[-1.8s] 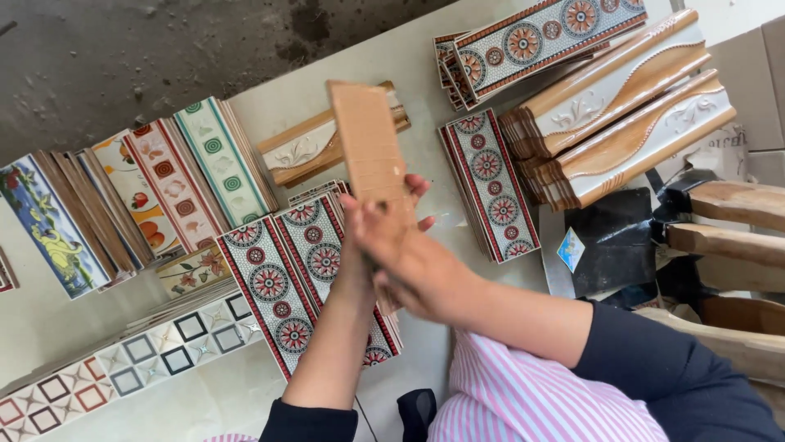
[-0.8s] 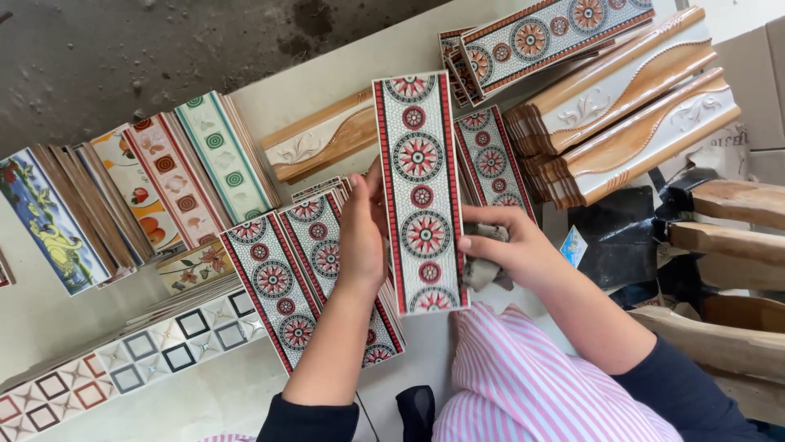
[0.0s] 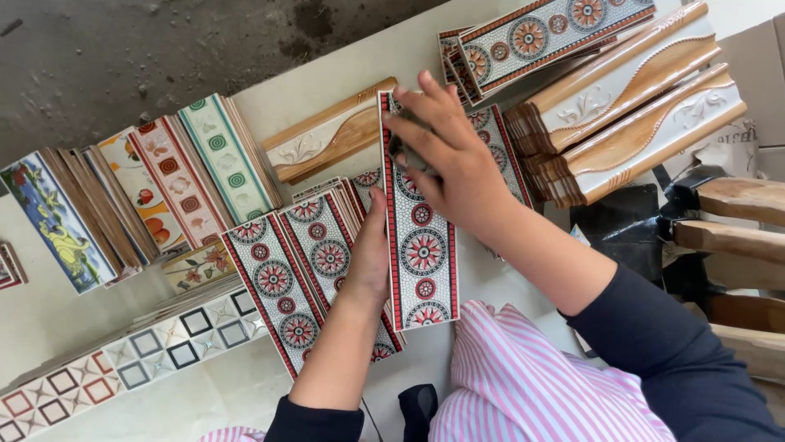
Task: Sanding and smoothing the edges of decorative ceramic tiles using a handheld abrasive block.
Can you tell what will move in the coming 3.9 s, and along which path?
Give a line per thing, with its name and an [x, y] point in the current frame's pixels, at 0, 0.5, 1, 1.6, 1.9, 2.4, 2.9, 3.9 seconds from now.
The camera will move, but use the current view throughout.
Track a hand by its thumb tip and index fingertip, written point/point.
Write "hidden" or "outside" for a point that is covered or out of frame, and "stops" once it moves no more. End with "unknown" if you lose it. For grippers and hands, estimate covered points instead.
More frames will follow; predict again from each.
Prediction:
red medallion-patterned border tile: [418, 211] [369, 189] [375, 174] [383, 187] [369, 170] [394, 187] [404, 189] [392, 230]
gray-green rubbing cloth: [413, 145] [417, 188] [420, 233] [391, 229] [414, 253] [414, 204] [454, 290] [459, 290]
left hand: [376, 188]/[417, 174] [317, 183]/[378, 162] [334, 174]/[390, 154] [342, 178]/[389, 168] [327, 164]/[372, 136] [348, 175]/[377, 161] [364, 172]/[402, 160] [426, 257]/[425, 231]
right hand: [400, 151]/[386, 122] [371, 289]/[350, 268] [472, 267]/[429, 249] [378, 293]/[356, 276] [458, 315]/[414, 287] [408, 256]/[387, 235] [438, 268]/[425, 230] [431, 274]/[426, 268]

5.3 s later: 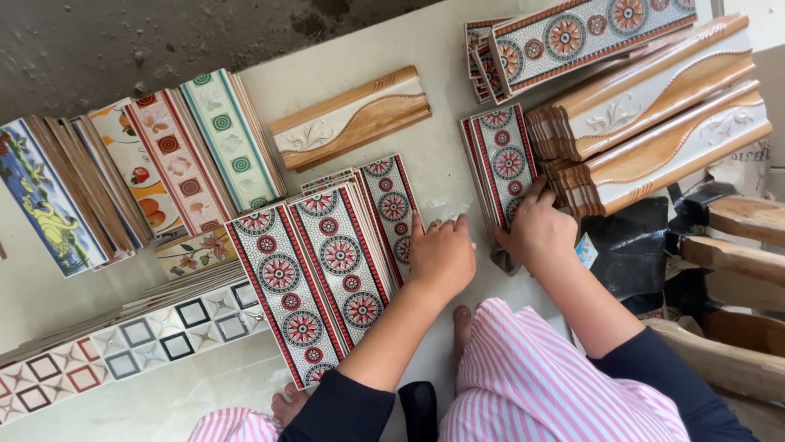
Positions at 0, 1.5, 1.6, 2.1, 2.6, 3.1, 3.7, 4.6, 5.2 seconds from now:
red medallion-patterned border tile: [514, 183] [468, 204] [469, 205] [469, 201] [465, 208] [463, 198] [472, 192] [485, 198] [499, 197]
gray-green rubbing cloth: [504, 258] [493, 266] [492, 265] [488, 263] [519, 248] [450, 256] [506, 250] [428, 237] [433, 222]
left hand: [473, 248]/[461, 218] [492, 203]/[458, 209] [490, 200]/[458, 208] [488, 200]/[469, 206] [475, 205]/[477, 222] [442, 212]/[469, 226] [458, 208]/[477, 196] [422, 280]/[404, 207] [435, 222]/[464, 187]
right hand: [494, 228]/[544, 181] [464, 230]/[460, 228] [468, 229]/[456, 227] [468, 224]/[455, 222] [538, 186]/[513, 184] [450, 258]/[445, 204] [528, 300]/[503, 272] [427, 299]/[395, 225] [447, 283]/[417, 213]

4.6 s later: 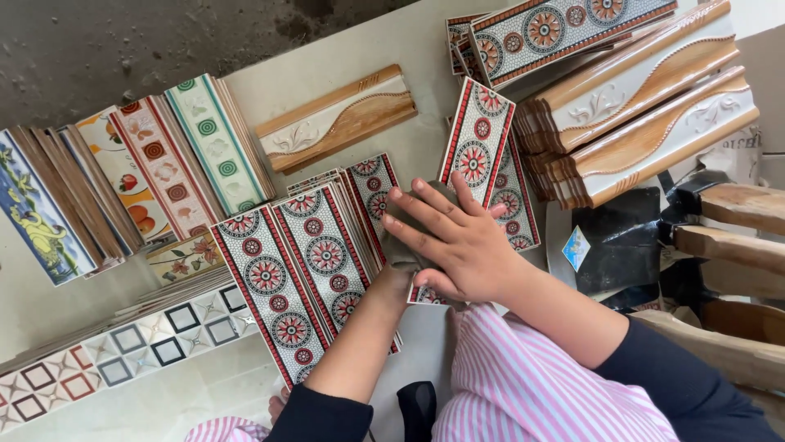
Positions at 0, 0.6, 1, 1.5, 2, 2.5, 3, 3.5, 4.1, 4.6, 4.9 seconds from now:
red medallion-patterned border tile: [462, 194] [482, 194] [483, 221] [473, 218] [476, 208] [457, 188] [443, 181] [395, 168] [471, 180] [499, 161] [480, 175]
gray-green rubbing cloth: [411, 236] [413, 220] [456, 184] [447, 182] [474, 138] [621, 92] [438, 150] [379, 275] [477, 242] [495, 227] [511, 213]
left hand: [407, 280]/[388, 206] [422, 221]/[451, 185] [462, 278]/[492, 228] [439, 281]/[485, 230] [434, 279]/[479, 217] [415, 252]/[478, 187] [413, 252]/[434, 193] [336, 179]/[420, 161] [441, 218]/[471, 165] [495, 244]/[444, 157] [510, 295]/[458, 177]
right hand: [411, 298]/[378, 225] [428, 281]/[398, 212] [454, 235]/[473, 194] [467, 220]/[484, 179] [494, 158]/[500, 136] [770, 78]/[681, 101] [429, 220]/[432, 139] [374, 356]/[355, 293] [501, 183]/[483, 167] [522, 173]/[509, 169] [494, 210]/[488, 199]

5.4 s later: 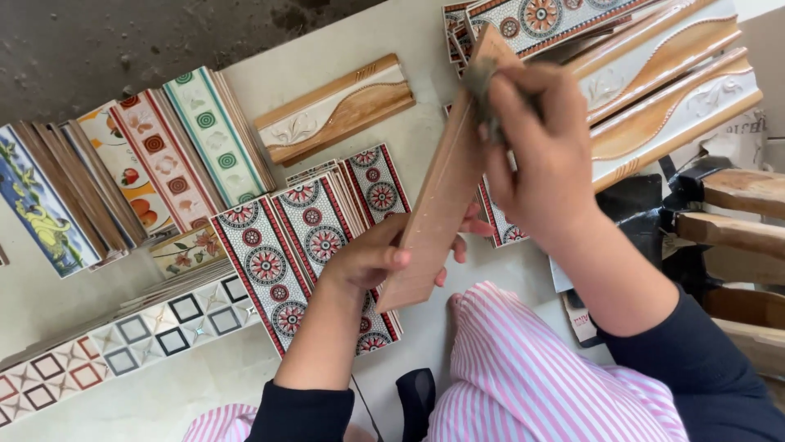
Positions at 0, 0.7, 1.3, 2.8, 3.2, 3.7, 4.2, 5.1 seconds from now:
red medallion-patterned border tile: hidden [392, 143] hidden [463, 207] [426, 181] [406, 218] [380, 213] [377, 198]
red medallion-patterned border tile: [502, 196] [502, 196] [502, 196] [502, 196] [502, 196] [502, 196] [502, 196] [489, 165]
gray-green rubbing cloth: [487, 96] [424, 239] [488, 78] [487, 164] [468, 258] [474, 260] [481, 249] [496, 230]
left hand: [405, 261]/[478, 211] [356, 257]/[432, 174] [390, 277]/[454, 194] [459, 289]/[471, 223] [481, 251]/[430, 171] [454, 243]/[392, 221] [448, 235]/[402, 212] [455, 233]/[424, 217]
right hand: [501, 117]/[495, 89] [409, 312]/[386, 292] [495, 85]/[486, 60] [489, 157]/[483, 141] [472, 225]/[462, 226] [434, 230]/[429, 218] [405, 237]/[403, 220] [491, 199]/[517, 144]

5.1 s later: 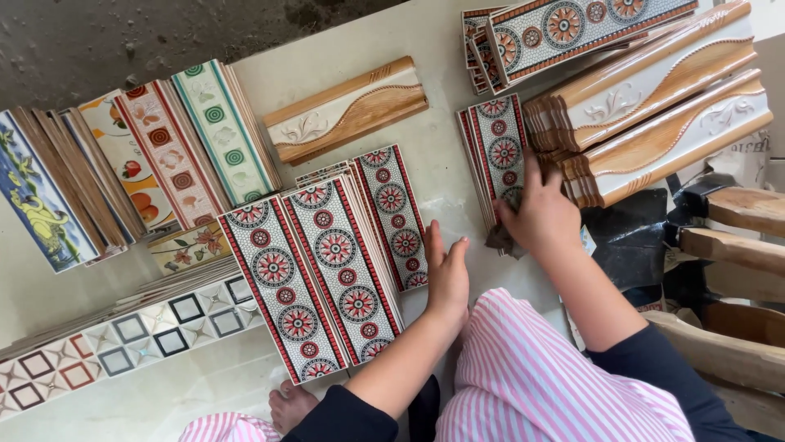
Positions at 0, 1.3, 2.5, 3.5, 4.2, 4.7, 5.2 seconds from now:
red medallion-patterned border tile: [510, 174] [444, 188] [455, 176] [475, 176] [387, 138] [445, 159] [504, 213]
gray-green rubbing cloth: [503, 237] [472, 274] [440, 178] [471, 133] [412, 284] [426, 259] [518, 116]
left hand: [463, 239]/[431, 221] [407, 198]/[452, 180] [401, 186]/[451, 176] [420, 187]/[473, 213] [319, 154]/[398, 138] [381, 175]/[455, 166] [460, 221]/[493, 223]
right hand: [499, 205]/[528, 151] [443, 265]/[445, 190] [415, 222]/[417, 144] [450, 161]/[474, 75] [408, 331]/[373, 298] [418, 277]/[399, 208] [527, 87]/[494, 74]

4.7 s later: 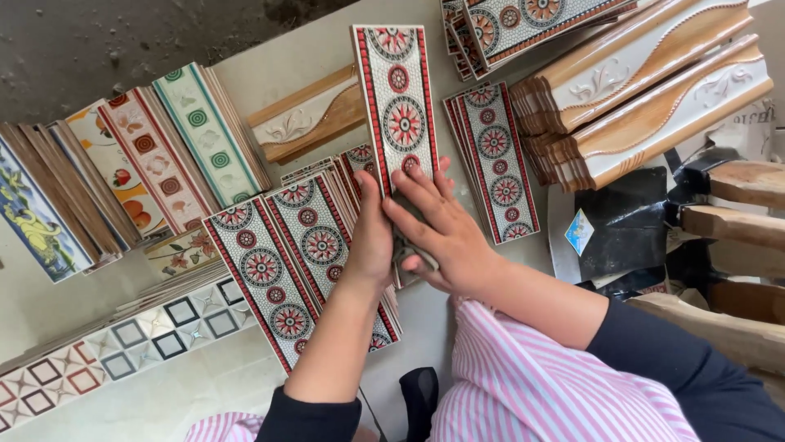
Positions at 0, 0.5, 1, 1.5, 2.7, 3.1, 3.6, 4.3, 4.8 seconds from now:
red medallion-patterned border tile: [407, 153] [473, 205] [461, 185] [468, 140] [399, 179] [348, 165] [386, 170] [404, 188] [384, 171]
gray-green rubbing cloth: [411, 254] [498, 102] [495, 167] [498, 166] [415, 246] [426, 279] [513, 204] [438, 231] [434, 294]
left hand: [361, 172]/[438, 157] [445, 214]/[482, 214] [426, 190]/[438, 175] [464, 239]/[406, 150] [404, 235]/[429, 188] [356, 214]/[389, 139] [373, 230]/[431, 155] [389, 255]/[424, 193] [378, 220]/[423, 163]
right hand: [403, 274]/[382, 204] [503, 72]/[472, 61] [482, 123]/[478, 136] [508, 125]/[490, 126] [404, 270]/[391, 210] [419, 337]/[386, 300] [544, 215]/[517, 157] [433, 249]/[421, 208] [435, 313]/[405, 280]

